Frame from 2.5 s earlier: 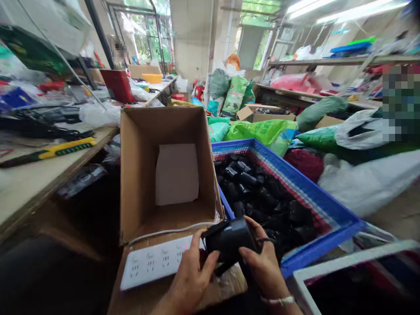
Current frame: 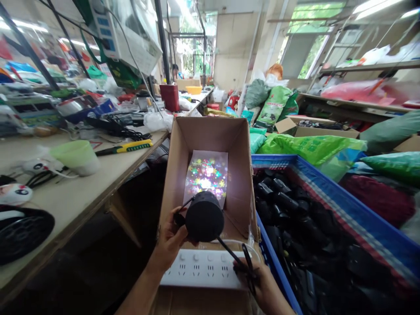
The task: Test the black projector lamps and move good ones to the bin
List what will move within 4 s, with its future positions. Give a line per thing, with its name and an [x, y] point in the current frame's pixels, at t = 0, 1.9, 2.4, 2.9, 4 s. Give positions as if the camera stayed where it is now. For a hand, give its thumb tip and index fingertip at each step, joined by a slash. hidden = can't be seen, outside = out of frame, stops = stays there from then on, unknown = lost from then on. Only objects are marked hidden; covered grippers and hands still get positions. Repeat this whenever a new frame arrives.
black projector lamp: [204, 217] [248, 265] [254, 282] [256, 282] hidden
left hand: [189, 224]/[185, 209] [235, 284]/[238, 258] outside/[243, 255] outside/[247, 283] outside/[290, 276]
right hand: [239, 273]/[232, 265] [258, 294]/[258, 259] outside/[249, 290] [275, 314]/[249, 285] unknown

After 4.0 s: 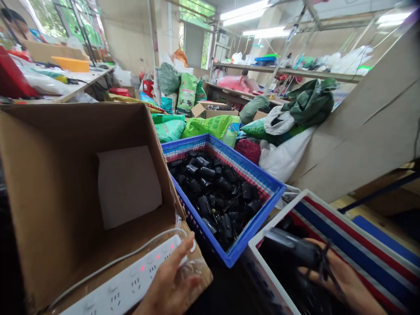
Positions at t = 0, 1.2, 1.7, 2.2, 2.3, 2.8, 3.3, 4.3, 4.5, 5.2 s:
black projector lamp: hidden hidden [248, 204] [232, 190] [219, 183] [182, 225] [187, 243] [116, 219] [97, 227] [121, 237]

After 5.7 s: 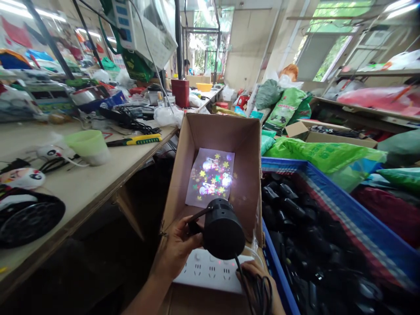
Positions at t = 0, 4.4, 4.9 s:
black projector lamp: [222, 229] outside hidden
left hand: [201, 234]/[196, 220] [250, 262]/[244, 240] unknown

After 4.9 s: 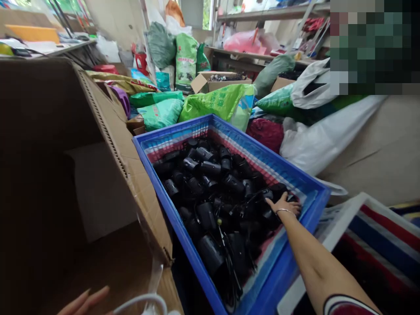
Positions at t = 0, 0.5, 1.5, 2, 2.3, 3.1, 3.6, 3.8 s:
black projector lamp: hidden [256, 235] outside outside hidden outside outside outside
right hand: [267, 198]/[285, 193] [268, 254]/[255, 200] outside/[192, 300] outside outside outside outside outside

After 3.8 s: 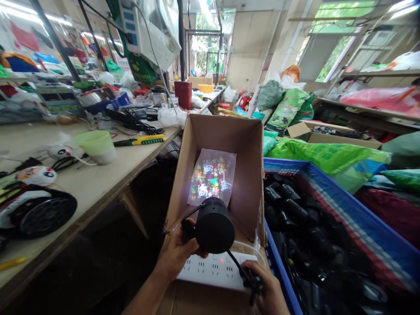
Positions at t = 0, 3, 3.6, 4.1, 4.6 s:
right hand: [252, 282]/[241, 271] [372, 277]/[372, 278] [361, 266]/[360, 267] unknown

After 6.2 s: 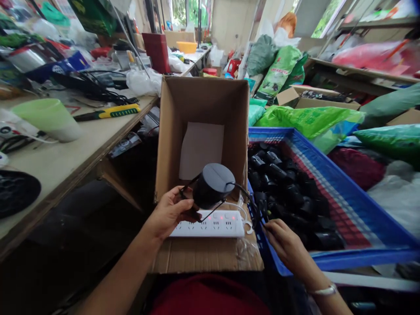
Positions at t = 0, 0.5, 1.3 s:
black projector lamp: [213, 186] [204, 182] [204, 192]
left hand: [195, 200]/[190, 192] [187, 202]/[182, 191] [189, 198]/[185, 184]
right hand: [266, 231]/[262, 232] [232, 213]/[231, 216] [233, 225]/[227, 220]

